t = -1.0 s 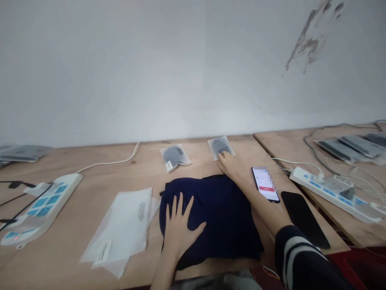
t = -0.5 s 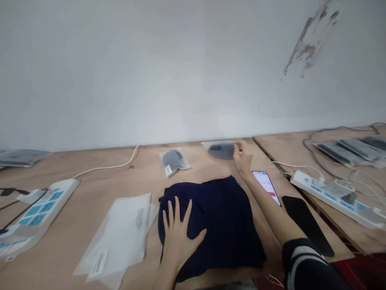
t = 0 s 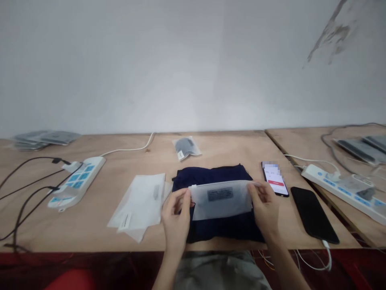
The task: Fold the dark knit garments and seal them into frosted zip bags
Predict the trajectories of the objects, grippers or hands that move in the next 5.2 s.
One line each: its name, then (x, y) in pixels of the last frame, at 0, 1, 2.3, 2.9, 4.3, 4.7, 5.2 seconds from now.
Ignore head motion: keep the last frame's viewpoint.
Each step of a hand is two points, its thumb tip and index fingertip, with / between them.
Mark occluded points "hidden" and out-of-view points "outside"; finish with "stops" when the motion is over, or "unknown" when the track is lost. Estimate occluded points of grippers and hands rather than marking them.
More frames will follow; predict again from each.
frosted zip bag: (221, 200) (212, 201) (212, 204) (144, 191) (148, 197) stops
navy knit garment: (221, 202) (212, 204) (214, 205) (224, 201) (231, 205) (215, 200) (212, 199)
left hand: (189, 192)/(189, 192) (176, 192)/(176, 192) (195, 200)/(195, 202) (131, 193)/(129, 194) (219, 204)/(213, 202) (169, 206)/(166, 205) (180, 187)/(184, 181)
right hand: (250, 186)/(251, 184) (249, 192)/(245, 193) (219, 203)/(216, 202) (224, 196)/(226, 198) (259, 204)/(258, 201) (263, 210)/(261, 203) (243, 185)/(241, 184)

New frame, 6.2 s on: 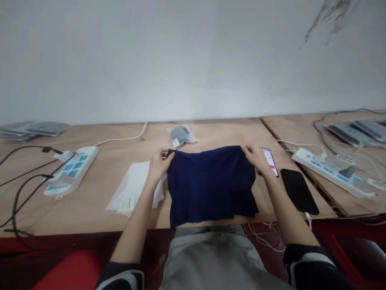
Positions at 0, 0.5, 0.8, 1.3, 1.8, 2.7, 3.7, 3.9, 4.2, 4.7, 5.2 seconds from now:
navy knit garment: (211, 182) (193, 181) stops
frosted zip bag: (181, 135) (181, 135) (181, 134) (182, 127) (204, 167) (215, 174) (206, 184) (202, 179) (203, 173) (159, 182) (151, 177)
navy knit garment: (180, 134) (180, 134) (179, 133) (181, 128) (206, 168) (221, 178) (207, 187) (205, 184) (208, 172) (223, 180) (225, 179)
left hand: (175, 152)/(171, 151) (191, 175)/(188, 164) (182, 148)/(180, 139) (176, 129)/(179, 127) (178, 170)/(178, 167) (213, 169)/(219, 168) (190, 186)/(193, 185) (186, 182)/(187, 176) (178, 177)/(176, 171) (147, 173)/(147, 179) (139, 175)/(118, 169)
right hand: (242, 144)/(240, 149) (223, 181)/(226, 167) (223, 180)/(225, 166) (222, 180)/(224, 167) (239, 166)/(235, 158) (238, 172)/(234, 171) (218, 190)/(211, 182) (217, 183)/(213, 183) (220, 176)/(213, 172) (230, 174)/(228, 174) (219, 189)/(218, 185)

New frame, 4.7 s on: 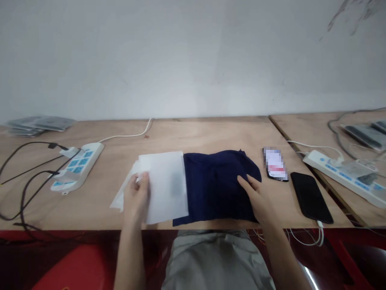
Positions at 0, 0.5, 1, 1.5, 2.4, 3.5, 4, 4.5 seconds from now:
frosted zip bag: (163, 186) (155, 182) stops
navy knit garment: (229, 182) (231, 181) (233, 182) (232, 184) (260, 154) (219, 189) (221, 193) (214, 184)
left hand: (150, 173)/(150, 178) (143, 173)/(122, 167) (238, 203)/(234, 182) (214, 180)/(212, 172) (229, 160)/(229, 152) (181, 204)/(180, 192) (154, 182)/(155, 178) (183, 151)/(176, 144)
right hand: (237, 177)/(235, 175) (225, 192)/(224, 186) (267, 183)/(266, 179) (257, 185)/(257, 176) (276, 132)/(263, 126) (261, 205)/(265, 184) (294, 185)/(294, 181) (250, 152)/(252, 151)

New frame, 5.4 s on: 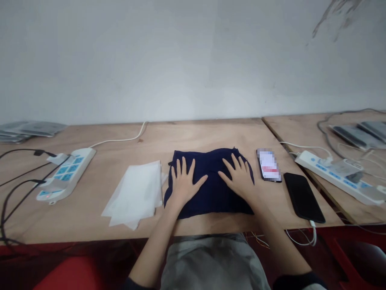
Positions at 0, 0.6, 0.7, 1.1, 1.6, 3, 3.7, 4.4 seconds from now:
frosted zip bag: (140, 191) (140, 191) (140, 191) (140, 191) (140, 191) (140, 193) (130, 191) (130, 191)
stack of empty frosted zip bags: (127, 204) (127, 204) (127, 204) (127, 204) (127, 204) (138, 203) (125, 199) (125, 199)
left hand: (204, 177)/(192, 160) (198, 173)/(189, 160) (189, 162)/(188, 153) (176, 153)/(179, 150) (186, 159)/(183, 151) (127, 193)/(119, 189) (175, 163)/(176, 154) (178, 147)/(177, 146)
right hand: (221, 172)/(225, 159) (221, 174)/(224, 162) (230, 157)/(229, 154) (235, 150)/(232, 150) (232, 151)/(232, 149) (150, 196)/(154, 180) (216, 157)/(211, 152) (234, 146)/(234, 148)

